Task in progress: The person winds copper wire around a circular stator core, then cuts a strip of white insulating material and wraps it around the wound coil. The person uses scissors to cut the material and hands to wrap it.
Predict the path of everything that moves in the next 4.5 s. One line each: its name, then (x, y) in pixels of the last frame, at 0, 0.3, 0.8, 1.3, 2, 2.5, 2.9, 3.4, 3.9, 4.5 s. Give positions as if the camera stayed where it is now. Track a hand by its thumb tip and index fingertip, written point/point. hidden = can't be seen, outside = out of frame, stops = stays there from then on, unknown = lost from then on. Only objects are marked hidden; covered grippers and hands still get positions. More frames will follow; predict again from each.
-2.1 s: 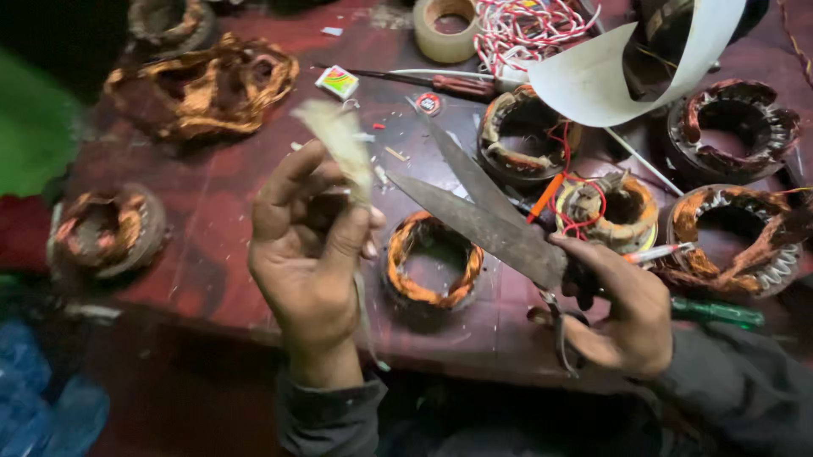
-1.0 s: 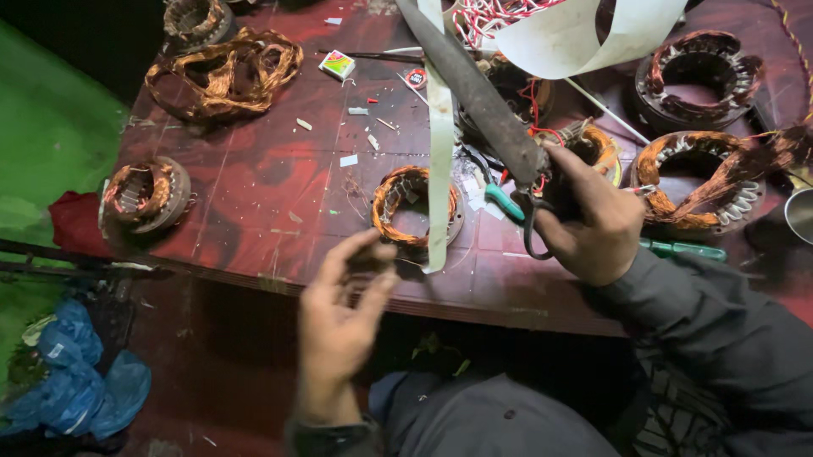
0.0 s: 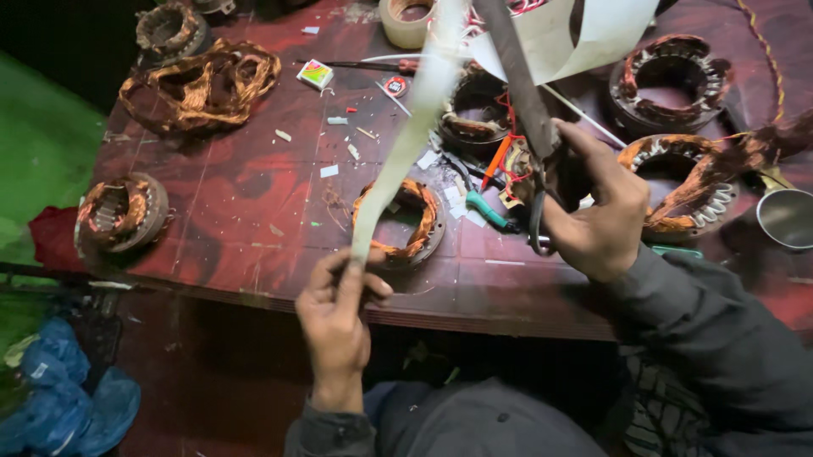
large metal scissors: (533, 121) (465, 158) (454, 175) (447, 186) (536, 102) (545, 128) (476, 165) (482, 169) (485, 174) (478, 177)
narrow white insulating strip: (417, 127) (300, 120) (266, 26) (411, 100) (378, 96) (317, 174) (315, 159) (311, 114) (396, 75) (341, 95)
left hand: (354, 266)/(361, 252) (290, 183)/(298, 181) (288, 106)/(282, 85) (369, 165)/(368, 143) (287, 235)/(288, 225) (308, 251)/(306, 248) (360, 261)/(345, 268) (384, 161)/(377, 138) (396, 115)/(390, 93) (435, 135)/(418, 99)
right hand: (525, 184)/(557, 123) (485, 235)/(512, 160) (483, 246)/(496, 170) (502, 237)/(496, 170) (564, 168)/(575, 105) (550, 176)/(574, 131) (524, 224)/(524, 172) (495, 239)/(498, 193) (504, 238)/(487, 218) (492, 235)/(480, 214)

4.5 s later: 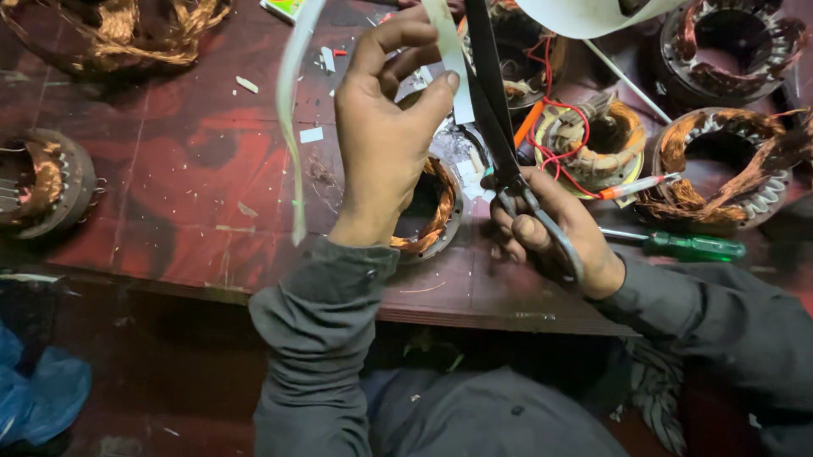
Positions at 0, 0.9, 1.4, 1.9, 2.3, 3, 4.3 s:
narrow white insulating strip: (309, 15) (443, 46) (427, 40) (380, 55) (381, 51) (442, 52) (459, 70)
left hand: (450, 85)/(428, 26) (456, 88)/(422, 7) (442, 69)/outside (317, 27)/(306, 56) (356, 33)/(350, 23) (449, 84)/(419, 18) (464, 96)/(437, 30)
right hand: (521, 225)/(495, 186) (512, 235)/(500, 187) (506, 232)/(498, 190) (516, 235)/(504, 201) (511, 236)/(500, 198) (521, 248)/(501, 197) (499, 237)/(497, 191)

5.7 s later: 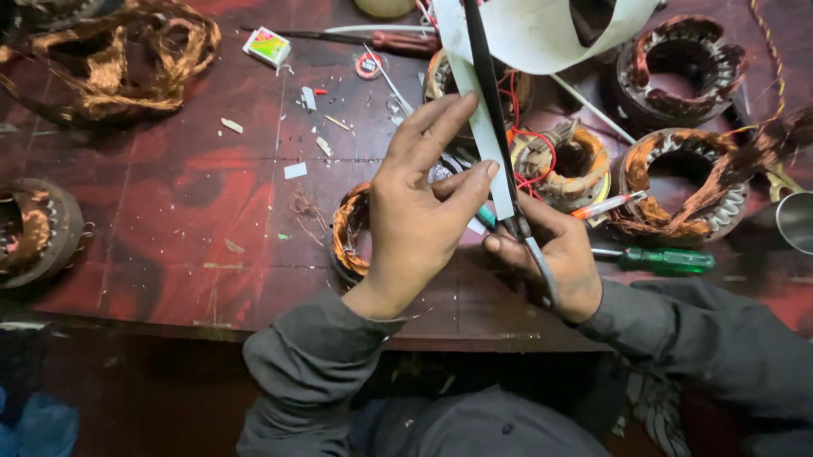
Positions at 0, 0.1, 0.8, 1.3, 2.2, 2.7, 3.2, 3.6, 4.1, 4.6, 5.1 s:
large metal scissors: (504, 159) (504, 158) (467, 173) (481, 167) (503, 167) (479, 181) (478, 188) (478, 179) (492, 172) (496, 169) (463, 192)
narrow white insulating strip: (464, 70) (460, 60) (395, 78) (422, 75) (465, 108) (429, 118) (425, 121) (425, 119) (445, 119) (457, 124) (413, 155)
left hand: (487, 169)/(471, 96) (488, 169)/(472, 96) (408, 125)/(369, 52) (441, 138)/(405, 62) (476, 164)/(452, 94) (422, 121)/(385, 68) (426, 140)/(389, 83) (425, 136)/(389, 80) (454, 150)/(423, 90) (462, 156)/(438, 101) (381, 110)/(339, 64)
right hand: (491, 244)/(488, 199) (492, 245)/(487, 194) (480, 268)/(476, 213) (484, 258)/(479, 206) (491, 248)/(485, 201) (487, 262)/(482, 209) (483, 272)/(477, 214) (482, 268)/(477, 211) (484, 255)/(481, 211) (487, 252)/(480, 212) (479, 271)/(472, 214)

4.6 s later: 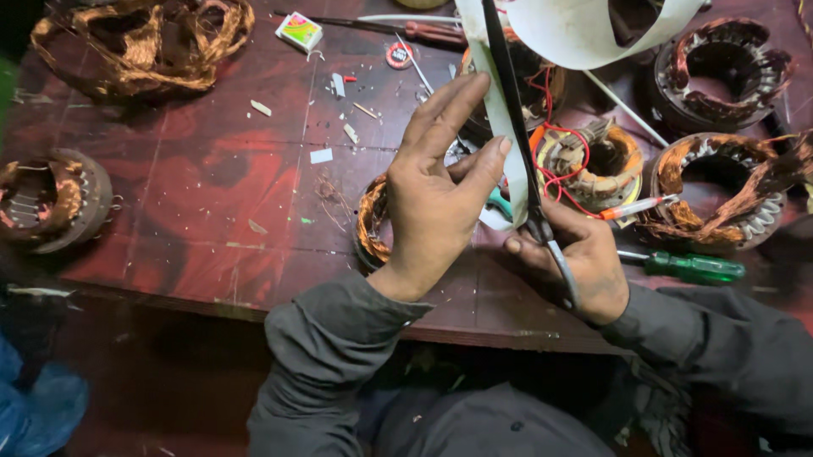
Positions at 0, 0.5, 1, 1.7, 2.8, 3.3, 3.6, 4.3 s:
large metal scissors: (526, 163) (491, 185) (503, 183) (519, 174) (528, 165) (522, 173) (512, 160) (485, 179)
narrow white insulating strip: (498, 112) (451, 141) (479, 158) (499, 182) (518, 188) (517, 185) (496, 186) (429, 339)
left hand: (499, 145)/(480, 87) (421, 93)/(384, 42) (451, 128)/(417, 70) (483, 144)/(458, 89) (509, 167)/(492, 104) (507, 173)/(491, 104) (481, 160)/(456, 97) (343, 308)/(338, 286)
right hand: (511, 246)/(506, 206) (502, 265)/(498, 207) (501, 268)/(497, 206) (503, 254)/(497, 207) (507, 246)/(505, 198) (508, 242)/(509, 182) (510, 239)/(506, 187) (507, 237)/(519, 198)

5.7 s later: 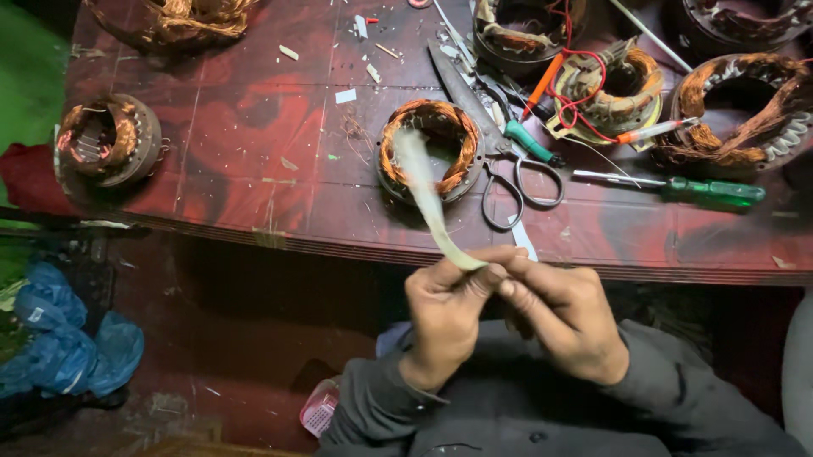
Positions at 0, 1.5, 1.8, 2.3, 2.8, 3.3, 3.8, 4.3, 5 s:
narrow white insulating strip: (473, 264) (682, 318) (676, 315) (591, 279) (577, 301) (551, 278) (571, 249) (599, 239) (708, 284)
stator core with bright copper winding: (431, 154) (431, 154) (431, 154) (431, 154) (431, 154) (431, 154) (433, 157) (437, 181) (443, 175)
left hand: (499, 272)/(507, 252) (525, 321)/(512, 314) (522, 317)/(515, 310) (474, 303)/(484, 290) (451, 279)/(450, 265) (384, 203)/(378, 209) (432, 218)/(422, 173) (455, 240)/(435, 205) (426, 232)/(412, 193)
right hand: (508, 287)/(500, 291) (566, 323)/(547, 280) (544, 306)/(543, 290) (651, 278)/(660, 262) (641, 293)/(651, 245) (563, 276)/(528, 226) (533, 265)/(523, 214) (545, 248)/(537, 204) (634, 346)/(602, 370)

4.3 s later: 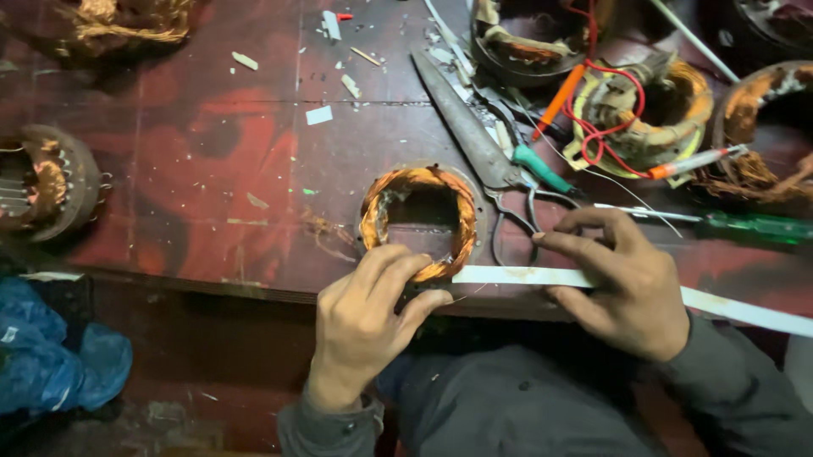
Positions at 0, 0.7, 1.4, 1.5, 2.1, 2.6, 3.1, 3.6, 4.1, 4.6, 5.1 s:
narrow white insulating strip: (622, 284) (777, 416) (607, 403) (731, 381) (490, 235) (434, 238) (436, 204) (425, 200) (418, 145) (410, 175) (405, 161)
stator core with bright copper winding: (420, 226) (426, 242) (427, 240) (428, 243) (421, 236) (420, 231) (415, 233) (414, 233) stops
left hand: (447, 292)/(420, 255) (410, 308)/(388, 265) (415, 294)/(397, 265) (421, 300)/(407, 264) (418, 277)/(388, 272) (408, 271)/(401, 243) (405, 281)/(399, 256) (405, 275)/(382, 263) (410, 277)/(342, 232) (405, 270)/(348, 234) (400, 275)/(345, 230)
right hand: (554, 285)/(546, 236) outside (718, 449)/outside (639, 408)/(638, 403) (508, 216)/(447, 214) (508, 247)/(448, 212) (465, 233)/(442, 209) (463, 232)/(437, 213) (442, 198)/(428, 169) (438, 207)/(441, 189) (431, 203)/(427, 182)

